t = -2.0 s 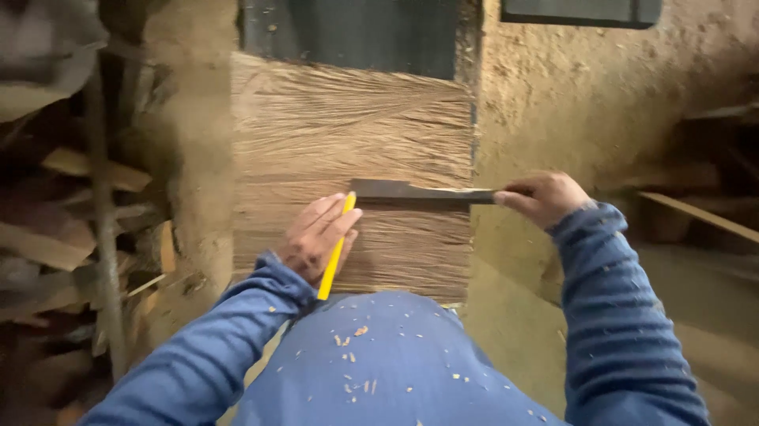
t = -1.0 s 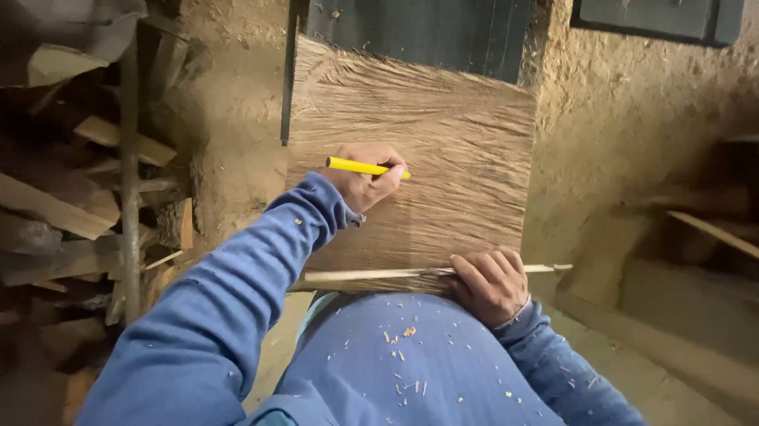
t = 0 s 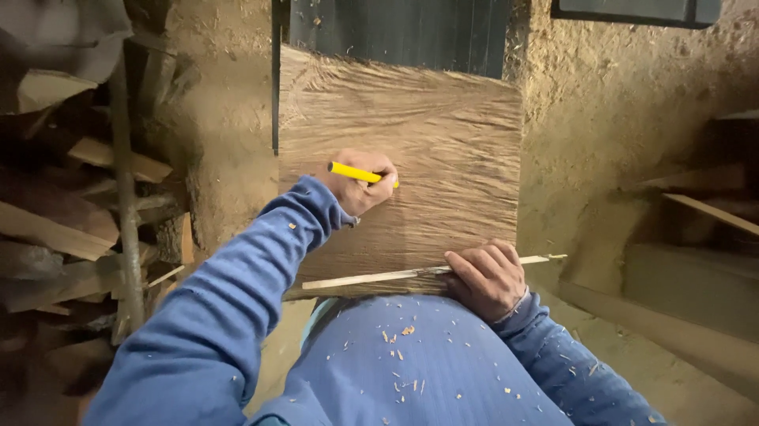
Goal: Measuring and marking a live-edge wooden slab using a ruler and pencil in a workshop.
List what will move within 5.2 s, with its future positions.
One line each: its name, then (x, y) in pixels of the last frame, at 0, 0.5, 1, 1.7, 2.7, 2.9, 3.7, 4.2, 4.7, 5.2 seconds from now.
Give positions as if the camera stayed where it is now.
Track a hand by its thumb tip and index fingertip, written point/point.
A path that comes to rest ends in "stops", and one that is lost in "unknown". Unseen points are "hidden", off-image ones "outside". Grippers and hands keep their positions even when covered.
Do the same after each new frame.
yellow pencil: (363, 175) (362, 170) (343, 154) (219, 321) (283, 408) (360, 405) (412, 404) (411, 385) (447, 336) (461, 289)
dark wooden measuring stick: (429, 273) (431, 274) (435, 277) (428, 281) (471, 173) (483, 108) (521, 182) (505, 176) (470, 153) (473, 149)
live-edge wooden slab: (398, 178) (398, 178) (398, 178) (398, 178) (398, 178) (398, 178) (397, 197) (398, 216) (391, 216) (391, 216)
left hand: (393, 171)/(392, 179) (392, 168)/(395, 177) (379, 156)/(387, 162) (246, 294)/(259, 278) (306, 377)/(314, 350) (370, 367)/(377, 345) (419, 382)/(397, 368) (409, 354)/(382, 350) (439, 308)/(416, 306) (462, 261)/(441, 248)
right hand: (444, 274)/(448, 258) (445, 277)/(452, 260) (446, 280)/(452, 265) (439, 287)/(446, 273) (503, 225)/(517, 231) (517, 150)/(520, 127) (536, 211)/(538, 212) (555, 171)/(559, 165) (491, 131)/(492, 119) (492, 124)/(490, 111)

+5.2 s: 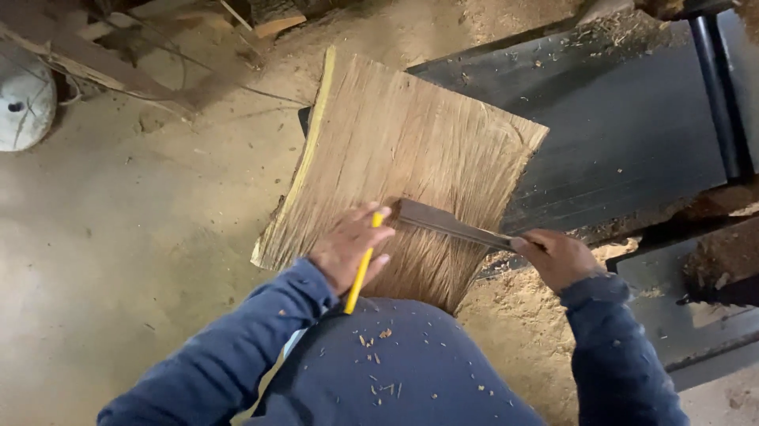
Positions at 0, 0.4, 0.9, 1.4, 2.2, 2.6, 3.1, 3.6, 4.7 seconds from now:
yellow pencil: (363, 263) (381, 254) (383, 253) (385, 253) (383, 259) (381, 260) (381, 258) (384, 257) (374, 261)
dark wooden measuring stick: (480, 235) (498, 236) (504, 237) (503, 237) (499, 239) (497, 240) (500, 237) (504, 236) (486, 229)
left hand: (389, 254)/(394, 231) (403, 250)/(411, 227) (405, 250)/(410, 227) (408, 252)/(413, 227) (404, 250)/(408, 229) (399, 252)/(403, 232) (403, 252)/(408, 231) (404, 249)/(406, 230) (392, 250)/(399, 229)

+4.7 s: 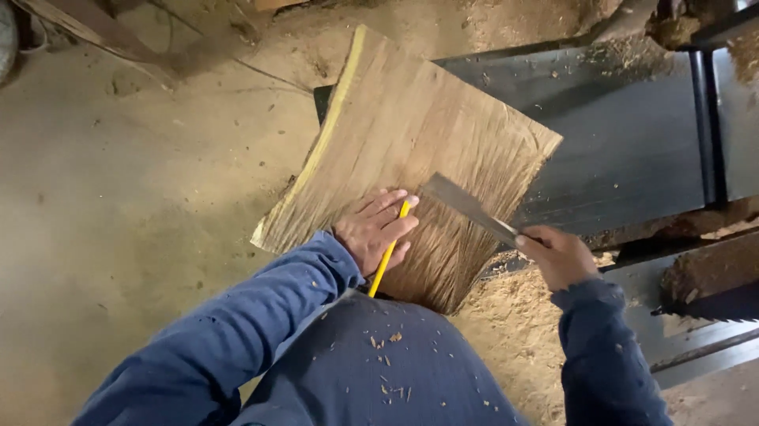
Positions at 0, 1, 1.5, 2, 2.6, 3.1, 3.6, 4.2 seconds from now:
yellow pencil: (389, 248) (299, 176) (296, 174) (290, 166) (395, 151) (412, 160) (408, 160) (390, 172)
dark wooden measuring stick: (496, 227) (397, 171) (393, 169) (405, 200) (416, 244) (439, 250) (442, 253) (447, 259)
left hand: (408, 239)/(417, 218) (324, 166)/(321, 142) (318, 162)/(316, 142) (308, 149)/(309, 129) (426, 170)/(421, 179) (434, 180)/(422, 183) (436, 177)/(426, 180) (428, 178)/(435, 179)
right hand: (509, 239)/(523, 230) (424, 187)/(431, 176) (419, 188)/(427, 178) (417, 210)/(426, 206) (409, 255)/(411, 241) (416, 256)/(420, 242) stops

